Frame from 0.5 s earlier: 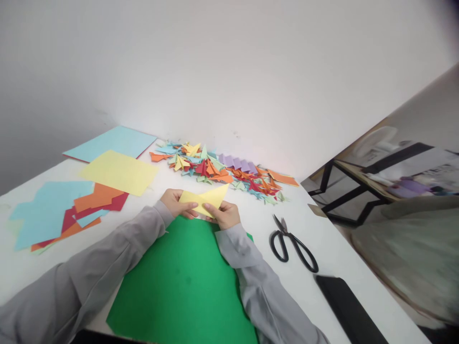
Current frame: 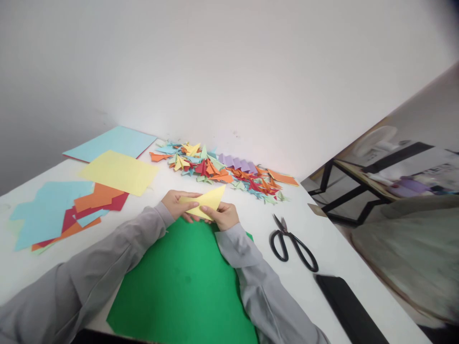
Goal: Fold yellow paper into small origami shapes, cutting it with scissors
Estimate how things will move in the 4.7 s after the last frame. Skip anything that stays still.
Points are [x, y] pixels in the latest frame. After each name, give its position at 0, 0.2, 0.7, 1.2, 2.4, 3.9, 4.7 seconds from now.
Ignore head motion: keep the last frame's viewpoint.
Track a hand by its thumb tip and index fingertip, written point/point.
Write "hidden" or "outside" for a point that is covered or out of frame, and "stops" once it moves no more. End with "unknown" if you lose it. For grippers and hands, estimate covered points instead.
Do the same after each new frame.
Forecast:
folded yellow paper: [206, 203] [205, 206] [206, 212] [202, 199] [197, 196] stops
left hand: [203, 204]/[202, 193] [203, 205]/[202, 196] [203, 210]/[203, 201] [199, 198]/[197, 190] [196, 196]/[191, 192] [195, 194]/[193, 191] [194, 193]/[191, 189]
right hand: [201, 207]/[201, 208] [204, 203]/[203, 205] [224, 192]/[215, 199] [205, 202]/[209, 207] [199, 208]/[202, 206] [206, 202]/[201, 211] [201, 203]/[200, 214]

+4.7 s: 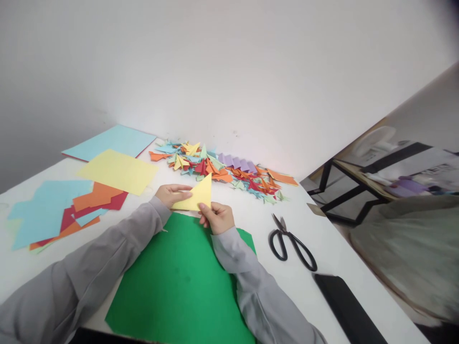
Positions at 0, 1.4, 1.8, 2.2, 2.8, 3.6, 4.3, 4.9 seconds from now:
folded yellow paper: [198, 196] [203, 191] [202, 190] [208, 197] [211, 196] [211, 195] [204, 192] [200, 193]
left hand: [193, 193]/[190, 188] [192, 186]/[194, 200] [199, 199]/[193, 192] [201, 206]/[197, 199] [200, 198]/[198, 199] [200, 202]/[196, 192] [207, 211]/[202, 198] [206, 210]/[201, 203]
right hand: [200, 202]/[200, 213] [203, 200]/[199, 213] [208, 197]/[204, 208] [197, 206]/[198, 210] [201, 204]/[203, 210] [202, 203]/[205, 210] [208, 198]/[212, 207] [208, 197]/[205, 214]

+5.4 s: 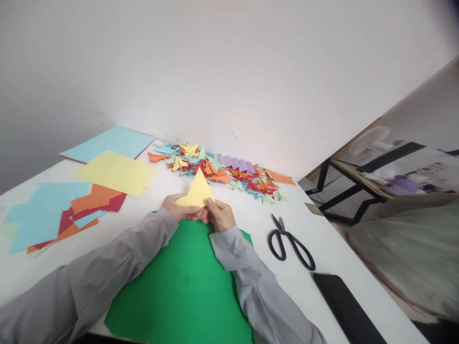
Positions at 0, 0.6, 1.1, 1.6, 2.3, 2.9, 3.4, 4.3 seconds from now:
folded yellow paper: [197, 192] [198, 193] [198, 194] [203, 192] [212, 192] [207, 193] [199, 198] [196, 201]
left hand: [205, 209]/[199, 203] [205, 210]/[198, 202] [204, 211]/[198, 201] [205, 208]/[197, 198] [201, 204]/[193, 193] [194, 204]/[196, 193] [193, 206]/[196, 207] [189, 206]/[193, 209]
right hand: [209, 197]/[205, 213] [214, 194]/[208, 208] [200, 204]/[201, 212] [210, 195]/[213, 209] [223, 191]/[225, 203] [208, 199]/[211, 211] [209, 198]/[210, 201] [202, 210]/[201, 212]

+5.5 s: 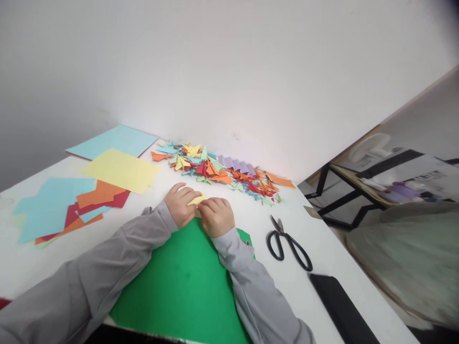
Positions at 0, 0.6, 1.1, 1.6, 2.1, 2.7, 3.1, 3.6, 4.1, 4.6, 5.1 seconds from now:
folded yellow paper: [198, 200] [208, 195] [199, 198] [197, 200] [198, 203] [202, 200] [201, 199] [197, 202] [216, 193] [200, 199] [203, 203]
left hand: [195, 208]/[196, 208] [179, 191]/[181, 192] [188, 200]/[190, 201] [191, 208]/[193, 208] [190, 202]/[193, 202] [190, 200]/[195, 199] [191, 202]/[195, 203] [195, 206]/[197, 205] [183, 194]/[183, 196] [190, 202]/[194, 202] [192, 205]/[193, 205]
right hand: [202, 208]/[198, 207] [220, 202]/[215, 202] [207, 205]/[203, 201] [203, 208]/[198, 204] [204, 207]/[201, 201] [211, 204]/[209, 202] [203, 206]/[200, 200] [203, 207]/[198, 205] [221, 199]/[216, 199] [206, 203]/[203, 202] [203, 205]/[199, 205]

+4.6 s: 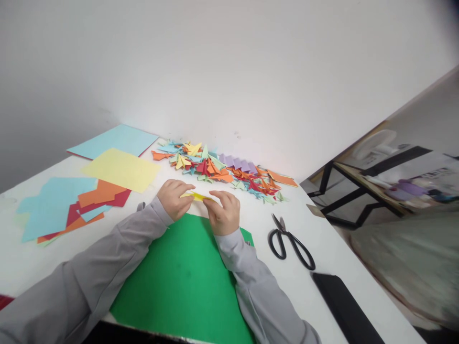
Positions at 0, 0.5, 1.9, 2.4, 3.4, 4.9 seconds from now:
folded yellow paper: [200, 198] [203, 201] [201, 201] [201, 194] [202, 183] [196, 203]
left hand: [190, 201]/[194, 200] [192, 204]/[194, 203] [191, 201]/[193, 202] [184, 195]/[186, 198] [183, 190]/[187, 192] [195, 192]/[192, 190]
right hand: [207, 202]/[204, 201] [203, 203]/[200, 203] [202, 206]/[200, 205] [210, 205]/[207, 206] [218, 200]/[222, 186] [204, 204]/[208, 198]

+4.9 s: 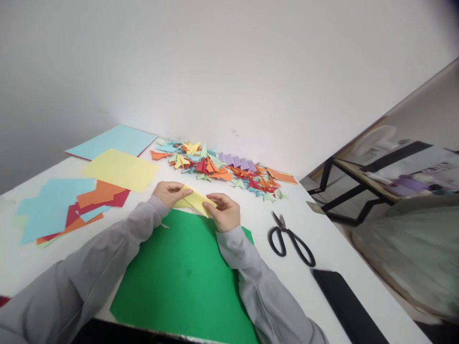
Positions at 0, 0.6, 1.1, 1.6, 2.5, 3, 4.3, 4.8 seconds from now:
folded yellow paper: [194, 202] [190, 214] [190, 209] [201, 190] [189, 193] [187, 189] [195, 199] [186, 187]
left hand: [193, 191]/[191, 189] [197, 199]/[195, 200] [193, 189]/[190, 198] [170, 170]/[188, 184] [200, 196]/[197, 195] [198, 194]/[195, 188] [203, 207]/[202, 202] [196, 194]/[194, 190]
right hand: [203, 202]/[206, 197] [199, 205]/[199, 208] [204, 201]/[202, 204] [219, 191]/[214, 193] [200, 200]/[202, 207] [211, 199]/[209, 207] [246, 202]/[243, 208] [277, 235]/[284, 232]

